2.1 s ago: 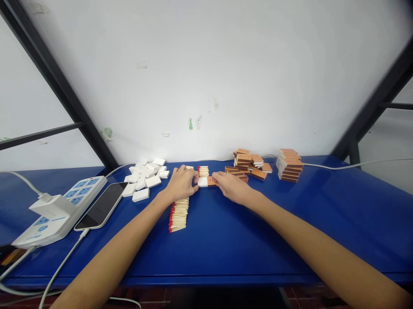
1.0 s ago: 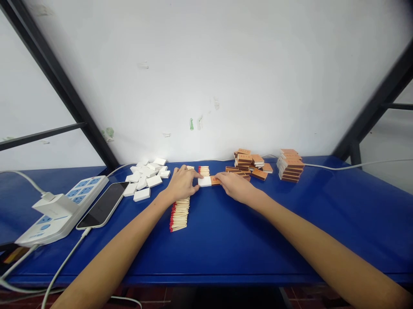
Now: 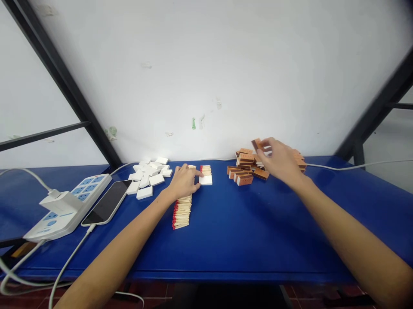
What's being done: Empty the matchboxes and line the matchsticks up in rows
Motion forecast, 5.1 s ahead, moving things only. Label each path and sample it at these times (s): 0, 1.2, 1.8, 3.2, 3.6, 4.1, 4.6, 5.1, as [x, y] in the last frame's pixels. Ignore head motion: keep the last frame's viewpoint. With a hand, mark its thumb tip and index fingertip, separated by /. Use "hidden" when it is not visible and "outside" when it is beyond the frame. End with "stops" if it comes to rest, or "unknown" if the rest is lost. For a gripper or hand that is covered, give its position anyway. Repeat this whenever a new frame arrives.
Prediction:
orange matchbox sleeve: [257, 145] hidden [258, 158] stops
white matchbox tray: [206, 179] [206, 178] [174, 157] hidden hidden hidden hidden hidden
orange matchbox sleeve: [245, 179] [245, 179] [245, 179] [231, 184] [226, 183] [221, 178] [220, 176] [219, 175]
white matchbox tray: hidden hidden hidden [225, 184] [218, 184] [215, 179] [213, 179] [211, 180]
left hand: [200, 183]/[203, 177] [200, 182]/[203, 176] [174, 164]/[173, 155] [166, 157]/[160, 168] [195, 176]/[192, 185] [205, 184]/[207, 177] [210, 186]/[214, 176] [207, 181]/[211, 175]
right hand: [258, 150]/[258, 147] [245, 170]/[248, 178] [214, 196]/[209, 192] [230, 187]/[229, 185] [225, 187]/[218, 186] [225, 182]/[214, 179] [223, 183]/[211, 182] [225, 180]/[214, 178]

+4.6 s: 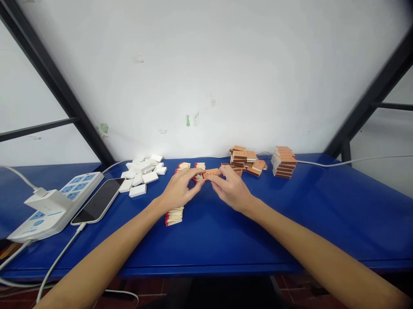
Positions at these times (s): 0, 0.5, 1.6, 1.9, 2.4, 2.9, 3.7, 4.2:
orange matchbox sleeve: [212, 173] [211, 172] [209, 181] [209, 180] [213, 179] [260, 156] [254, 156] [250, 156]
white matchbox tray: [205, 176] [203, 177] [200, 182] [200, 181] [200, 180] [201, 179] [156, 161] [155, 159]
bunch of red-tipped matchsticks: hidden [202, 174] hidden hidden hidden [201, 186] stops
left hand: [203, 183]/[207, 173] [200, 179]/[204, 172] [196, 180]/[197, 177] [199, 186]/[199, 178] [197, 185]/[197, 177] [198, 183]/[198, 176] [158, 165]/[154, 159] [184, 180]/[188, 183]
right hand: [216, 180]/[204, 180] [218, 177]/[206, 175] [211, 178]/[205, 177] [211, 179]/[204, 175] [217, 181]/[206, 175] [257, 155]/[262, 155] [248, 156]/[248, 155] [207, 196]/[208, 194]

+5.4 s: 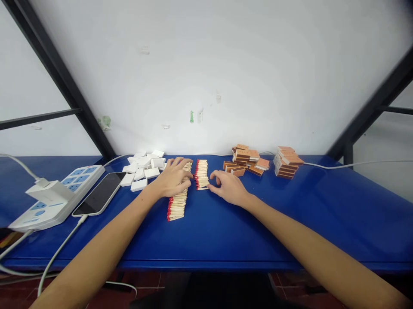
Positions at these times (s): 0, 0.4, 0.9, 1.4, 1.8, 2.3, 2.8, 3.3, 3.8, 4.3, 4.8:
left hand: [188, 181]/[192, 182] [188, 181]/[193, 181] [188, 181]/[192, 182] [190, 183]/[194, 182] [190, 182]/[195, 182] [190, 182]/[194, 183] [189, 181]/[194, 180] [189, 180]/[194, 178] [189, 180]/[195, 179] [190, 180]/[194, 180] [191, 192]/[198, 194]
right hand: [209, 186]/[211, 182] [205, 189]/[209, 183] [206, 188]/[208, 181] [207, 188]/[209, 182] [207, 188]/[208, 179] [207, 188]/[206, 177] [207, 189]/[206, 178] [208, 187]/[208, 175] [204, 190]/[202, 176] [206, 188]/[209, 179] [224, 173]/[222, 170]

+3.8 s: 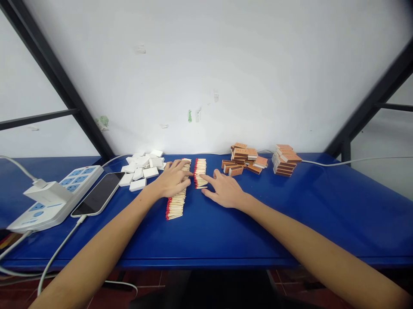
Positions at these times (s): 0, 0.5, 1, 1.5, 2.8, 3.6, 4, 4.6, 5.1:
orange matchbox sleeve: [236, 171] [236, 171] [237, 170] [238, 170] [206, 187] [206, 184] [213, 183] [258, 154] [256, 158]
left hand: [188, 179]/[193, 178] [189, 179]/[192, 179] [190, 191]/[197, 193] [192, 190]/[196, 190] [197, 186]/[199, 179] [194, 191]/[195, 182] stops
right hand: [203, 189]/[200, 175] [204, 187]/[208, 178] [222, 172]/[220, 169] [234, 170]/[236, 169] [206, 184]/[201, 183] [209, 189]/[203, 180] [217, 188]/[211, 181] [254, 153]/[263, 153] [250, 161]/[259, 156]

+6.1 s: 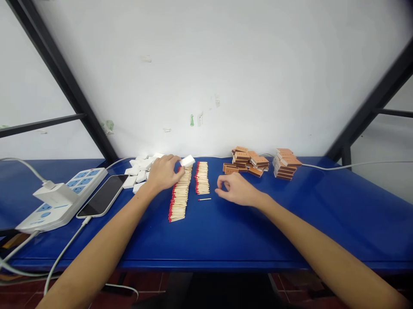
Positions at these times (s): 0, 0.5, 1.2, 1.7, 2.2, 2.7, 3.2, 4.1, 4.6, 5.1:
white matchbox tray: [187, 161] [157, 158] hidden hidden hidden hidden hidden hidden hidden hidden
orange matchbox sleeve: [231, 170] [231, 170] [230, 170] [229, 170] [225, 169] [212, 178] [210, 177] [208, 191] [207, 193] [215, 192]
white matchbox tray: hidden hidden hidden hidden [215, 169] [204, 179] [202, 182] [199, 190] [198, 192] [201, 193]
left hand: [182, 168]/[181, 163] [160, 163]/[151, 160] [183, 169]/[185, 168] [189, 173]/[190, 175] [193, 174]/[195, 174] [202, 185]/[206, 179] [201, 183]/[204, 177] [198, 194]/[199, 187] [197, 198]/[195, 191] [196, 199]/[195, 191]
right hand: [218, 190]/[222, 192] [205, 196]/[208, 199] [227, 171]/[227, 164] [232, 172]/[226, 167] [223, 172]/[217, 167] [213, 181]/[205, 179] [214, 183]/[205, 184] [210, 198]/[204, 185] [208, 198]/[208, 192] [217, 197]/[218, 193]

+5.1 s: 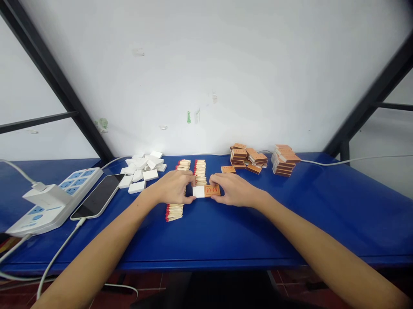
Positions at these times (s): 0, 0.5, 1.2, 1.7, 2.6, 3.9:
orange matchbox sleeve: [212, 191] [248, 149] [243, 153] hidden hidden hidden
white matchbox tray: [199, 191] [200, 191] [200, 189] [186, 167] [148, 161] [148, 164]
left hand: [194, 198]/[192, 190] [193, 197]/[193, 190] [193, 195]/[192, 188] [180, 174]/[178, 170] [153, 162]/[146, 161] [202, 201]/[198, 188]
right hand: [215, 196]/[216, 191] [246, 153]/[248, 151] [236, 161]/[234, 164] [212, 203]/[206, 190] [205, 202]/[205, 205] [227, 174]/[220, 165]

